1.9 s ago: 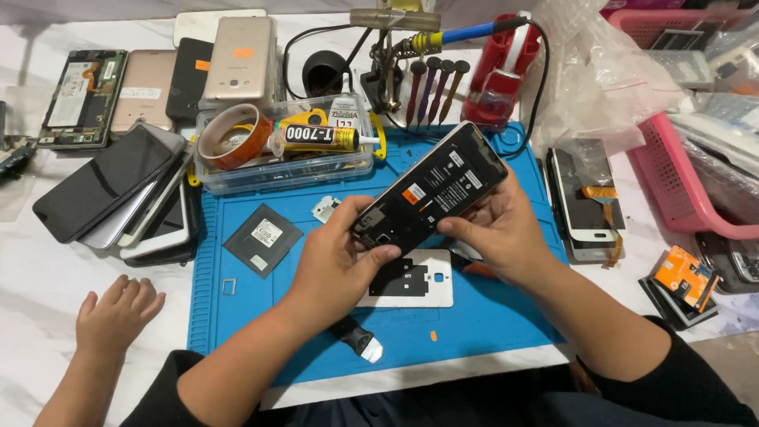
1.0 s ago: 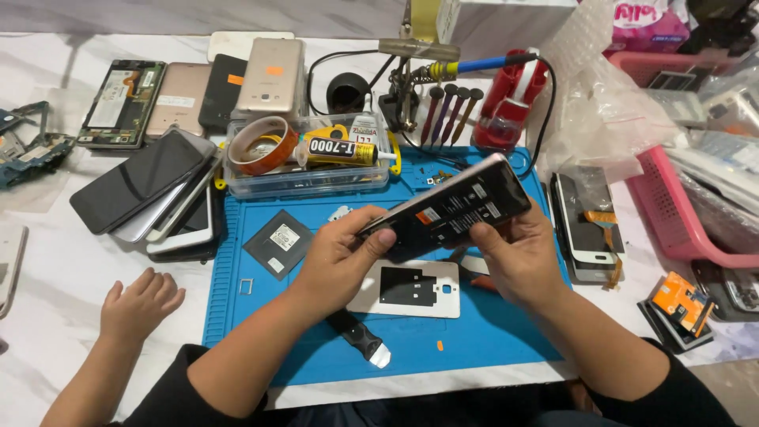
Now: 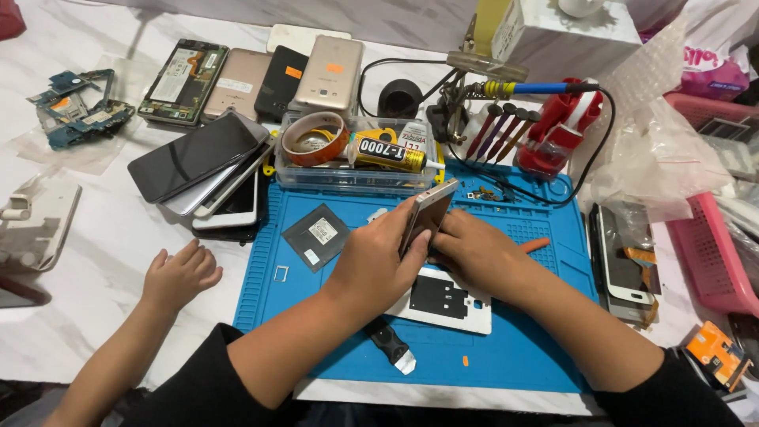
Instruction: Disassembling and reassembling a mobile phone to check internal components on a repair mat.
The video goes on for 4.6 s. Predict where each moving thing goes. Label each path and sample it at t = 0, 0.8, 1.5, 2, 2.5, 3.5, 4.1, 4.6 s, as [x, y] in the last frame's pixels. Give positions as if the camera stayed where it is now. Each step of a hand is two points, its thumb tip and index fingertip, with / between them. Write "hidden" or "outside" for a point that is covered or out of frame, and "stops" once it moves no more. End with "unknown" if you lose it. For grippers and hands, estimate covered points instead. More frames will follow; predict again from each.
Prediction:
white smartphone: [425, 219] [402, 256] [432, 273] [427, 271] [435, 242] [448, 230] [450, 227] [448, 248]
left hand: [428, 233]/[423, 198] [405, 201]/[434, 214] [438, 226]/[441, 234] [439, 216]/[454, 219] [430, 210]/[432, 197] [431, 216]/[432, 214] [418, 218]/[443, 199] [424, 229]/[449, 204]
right hand: [434, 255]/[434, 251] [428, 246]/[429, 244] [454, 223]/[453, 217] [469, 227]/[464, 233] [449, 255]/[451, 226] [465, 236]/[467, 205] [472, 238]/[476, 201] [462, 244]/[461, 190]

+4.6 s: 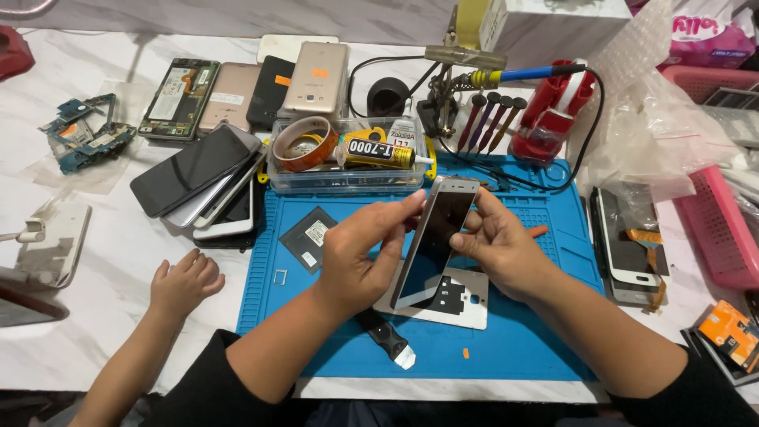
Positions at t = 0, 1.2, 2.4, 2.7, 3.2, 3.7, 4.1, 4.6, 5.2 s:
white smartphone: [434, 242] [444, 233] [471, 246] [471, 250] [467, 251] [456, 253] [434, 241] [358, 200] [347, 227]
white phone back cover: [436, 297] [436, 297] [436, 297] [436, 297] [436, 297] [436, 297] [436, 297] [436, 289] [450, 256]
left hand: [401, 225]/[422, 198] [418, 229]/[416, 216] [418, 234]/[425, 246] [423, 237]/[428, 244] [419, 232]/[430, 227] [422, 230]/[411, 191] [425, 227]/[420, 186] [333, 169]/[347, 157] [320, 178]/[387, 200]
right hand: [447, 237]/[443, 183] [464, 233]/[460, 196] [480, 224]/[454, 195] [480, 225]/[454, 197] [476, 227]/[449, 199] [465, 235]/[445, 197] [450, 231]/[440, 194] [470, 292]/[467, 255] [473, 225]/[472, 218]

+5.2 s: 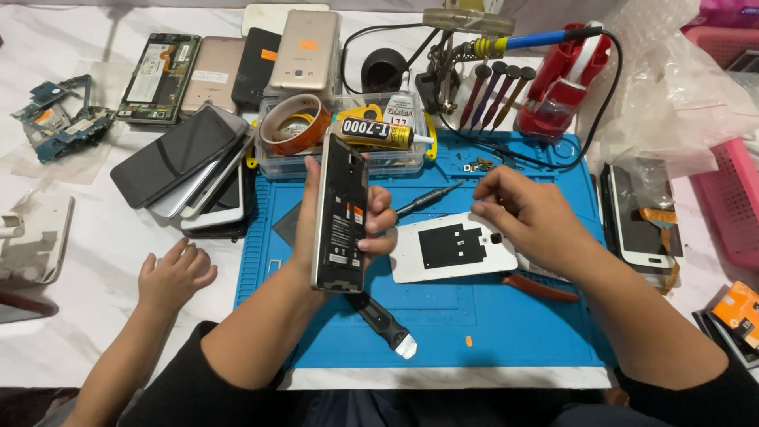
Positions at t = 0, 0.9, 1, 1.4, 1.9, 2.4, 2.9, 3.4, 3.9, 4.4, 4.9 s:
white smartphone: [342, 215] [394, 223] [402, 228] [422, 254] [431, 261] [444, 264] [449, 267] [415, 226] [446, 187] [414, 226] [412, 224]
white phone back cover: [453, 247] [469, 225] [458, 233] [434, 256] [442, 263] [455, 268] [462, 272] [427, 230] [466, 192] [445, 232] [439, 227]
left hand: [311, 163]/[384, 185] [375, 189]/[429, 196] [380, 200]/[429, 214] [417, 215]/[459, 218] [445, 253]/[465, 237] [449, 241]/[464, 246] [446, 247]/[460, 253] [386, 202]/[420, 194] [431, 231]/[441, 222] [424, 232]/[402, 198] [420, 236]/[402, 207]
right hand: [477, 209]/[476, 201] [502, 184]/[502, 172] [489, 191]/[491, 179] [462, 205]/[463, 194] [464, 206]/[478, 235] [470, 215]/[492, 248] [458, 236]/[477, 261] [423, 273]/[461, 297] [436, 268]/[485, 279] [437, 272]/[473, 276] [441, 267]/[462, 275]

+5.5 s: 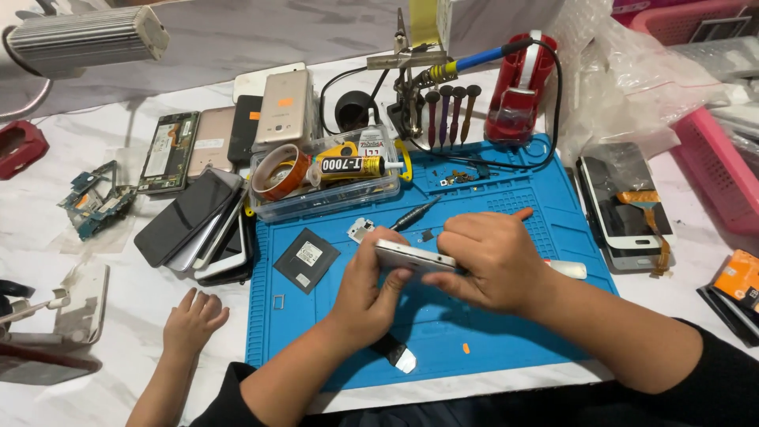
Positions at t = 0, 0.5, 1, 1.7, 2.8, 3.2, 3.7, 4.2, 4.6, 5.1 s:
white smartphone: [416, 257] [417, 274] [402, 251] [409, 236] [414, 215] [414, 232] [426, 227] [438, 231] [448, 212] [452, 226]
white phone back cover: [414, 263] [414, 279] [400, 256] [407, 241] [412, 219] [412, 236] [425, 236] [439, 236] [447, 211] hidden
left hand: [404, 263]/[405, 249] [384, 259]/[411, 259] [386, 246]/[381, 232] [395, 234]/[408, 222] [372, 158]/[387, 161] [377, 176]/[392, 186] [435, 226]/[430, 218] [432, 226]/[433, 213] [415, 203]/[416, 198] [354, 221]/[357, 210]
right hand: [425, 277]/[457, 267] [422, 289]/[456, 284] [455, 260]/[489, 244] [437, 254]/[471, 245] [445, 223]/[467, 243] [440, 234]/[465, 254] [439, 229]/[444, 227] [432, 242]/[436, 217] [434, 258]/[443, 164] [455, 211]/[448, 187]

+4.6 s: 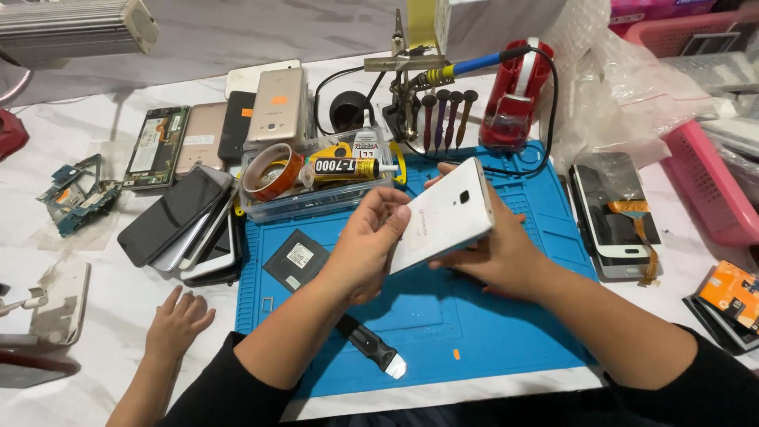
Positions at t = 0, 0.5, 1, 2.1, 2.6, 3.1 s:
left hand: [408, 208]/[410, 203] [347, 223]/[350, 212] [353, 241]/[351, 227] [353, 240]/[354, 229] [347, 240]/[351, 227] [351, 237]/[346, 225]
right hand: [426, 263]/[439, 169] [449, 217]/[442, 192] [453, 218]/[445, 185] [450, 213]/[451, 193] stops

